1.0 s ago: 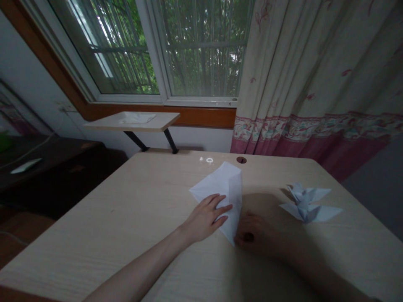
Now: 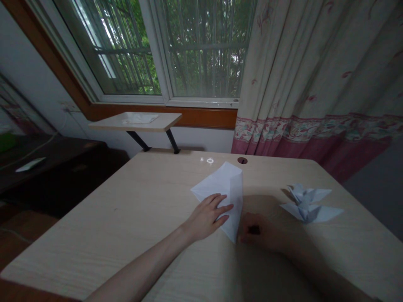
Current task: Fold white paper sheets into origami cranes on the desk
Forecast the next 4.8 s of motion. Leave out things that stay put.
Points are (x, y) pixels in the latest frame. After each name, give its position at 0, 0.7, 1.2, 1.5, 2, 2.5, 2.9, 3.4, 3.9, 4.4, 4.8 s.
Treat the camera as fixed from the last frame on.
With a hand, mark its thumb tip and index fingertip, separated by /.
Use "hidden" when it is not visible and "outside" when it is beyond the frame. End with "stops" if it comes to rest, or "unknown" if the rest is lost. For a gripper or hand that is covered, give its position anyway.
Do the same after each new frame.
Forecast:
left hand: (228, 217)/(234, 207) (228, 218)/(234, 207) (223, 218)/(232, 211) (228, 222)/(232, 211) (227, 223)/(232, 210) (228, 223)/(232, 208) (229, 224)/(231, 210) (228, 216)/(231, 210) (230, 242)/(235, 214) (224, 205)/(217, 217) (217, 197)/(212, 206)
right hand: (239, 238)/(247, 242) (240, 239)/(248, 243) (249, 209)/(256, 219) (249, 210)/(251, 219) (248, 212)/(251, 219) (247, 210)/(244, 211) (251, 208)/(242, 200) (251, 210)/(242, 210) (249, 208)/(245, 208) (249, 207)/(247, 210) (247, 206)/(249, 211)

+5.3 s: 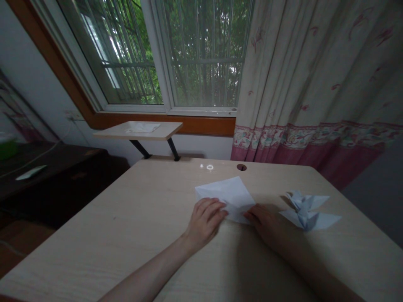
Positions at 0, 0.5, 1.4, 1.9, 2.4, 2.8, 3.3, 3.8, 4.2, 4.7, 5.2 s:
partly folded white paper sheet: (227, 200) (226, 200) (226, 199) (230, 199) (236, 206) stops
left hand: (220, 216)/(226, 212) (226, 220)/(235, 210) (233, 235)/(239, 225) (226, 219)/(230, 216) (222, 216)/(228, 213) (223, 218)/(230, 211) (221, 217)/(226, 200) (219, 213)/(225, 198) (219, 215)/(224, 197) (221, 220)/(221, 193) (226, 233)/(222, 194)
right hand: (247, 213)/(249, 221) (247, 212)/(242, 212) (249, 215)/(240, 207) (246, 221)/(236, 213) (241, 232)/(237, 225) (242, 227)/(238, 226) (240, 216)/(241, 221) stops

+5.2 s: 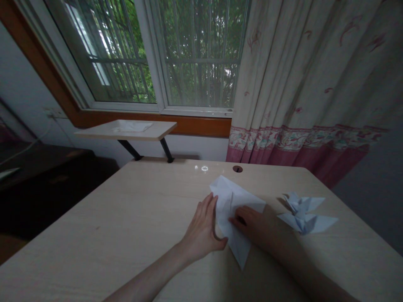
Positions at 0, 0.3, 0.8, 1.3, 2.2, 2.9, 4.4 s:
partly folded white paper sheet: (235, 211) (235, 211) (235, 211) (235, 210) (234, 211) (234, 210) (221, 206)
left hand: (222, 240)/(218, 197) (225, 246)/(218, 200) (230, 260)/(219, 202) (236, 275)/(220, 209) (214, 222)/(215, 197) (214, 223)/(227, 206) (218, 218)/(216, 208)

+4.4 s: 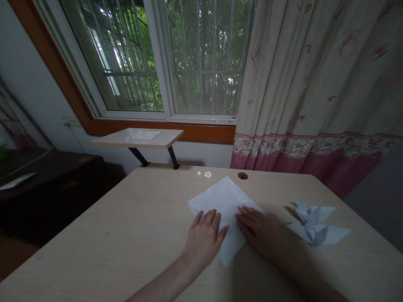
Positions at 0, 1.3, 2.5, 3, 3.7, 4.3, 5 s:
partly folded white paper sheet: (227, 214) (226, 206) (228, 204) (229, 213) (229, 220) (225, 220) (227, 223)
left hand: (225, 226)/(222, 216) (224, 226)/(224, 213) (222, 218)/(222, 216) (231, 234)/(228, 236) (231, 250)/(232, 222) (236, 248)/(229, 218) (235, 254)/(227, 232)
right hand: (242, 225)/(235, 217) (243, 237)/(234, 222) (249, 221)/(249, 228) (252, 218)/(250, 204) (252, 220)/(248, 202) (245, 229)/(240, 210) (246, 225)/(241, 204)

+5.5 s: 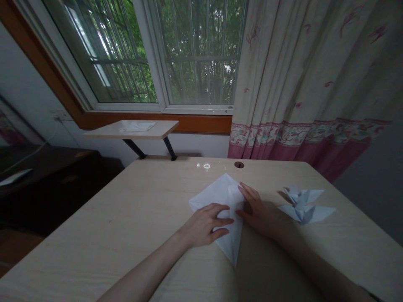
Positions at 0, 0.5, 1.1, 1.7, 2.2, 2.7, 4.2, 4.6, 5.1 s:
partly folded white paper sheet: (224, 208) (223, 207) (219, 201) stops
right hand: (241, 209)/(238, 187) (242, 208)/(238, 188) (244, 203)/(239, 190) (244, 208)/(245, 212) (243, 213)/(246, 219) (245, 218)/(247, 223) (246, 241)/(251, 246) (246, 248)/(249, 253) (245, 254)/(250, 256)

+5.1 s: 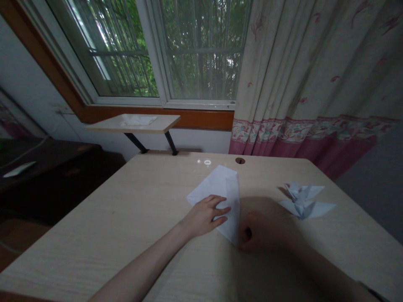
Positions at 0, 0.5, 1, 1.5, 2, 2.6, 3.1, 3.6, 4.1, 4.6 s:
left hand: (227, 220)/(232, 212) (226, 220)/(232, 212) (224, 215)/(228, 215) (225, 217)/(229, 216) (228, 225)/(232, 225) (228, 222)/(230, 222) (227, 219)/(224, 209) (219, 201)/(217, 186) (228, 213)/(234, 205) (223, 208)/(231, 200)
right hand: (244, 246)/(249, 247) (240, 220)/(249, 227) (246, 200)/(243, 200) (244, 202)/(237, 190) (250, 204)/(238, 203) (242, 205)/(240, 209) (246, 200)/(244, 205) (244, 198)/(241, 202) (243, 199)/(238, 200) (244, 200)/(237, 197)

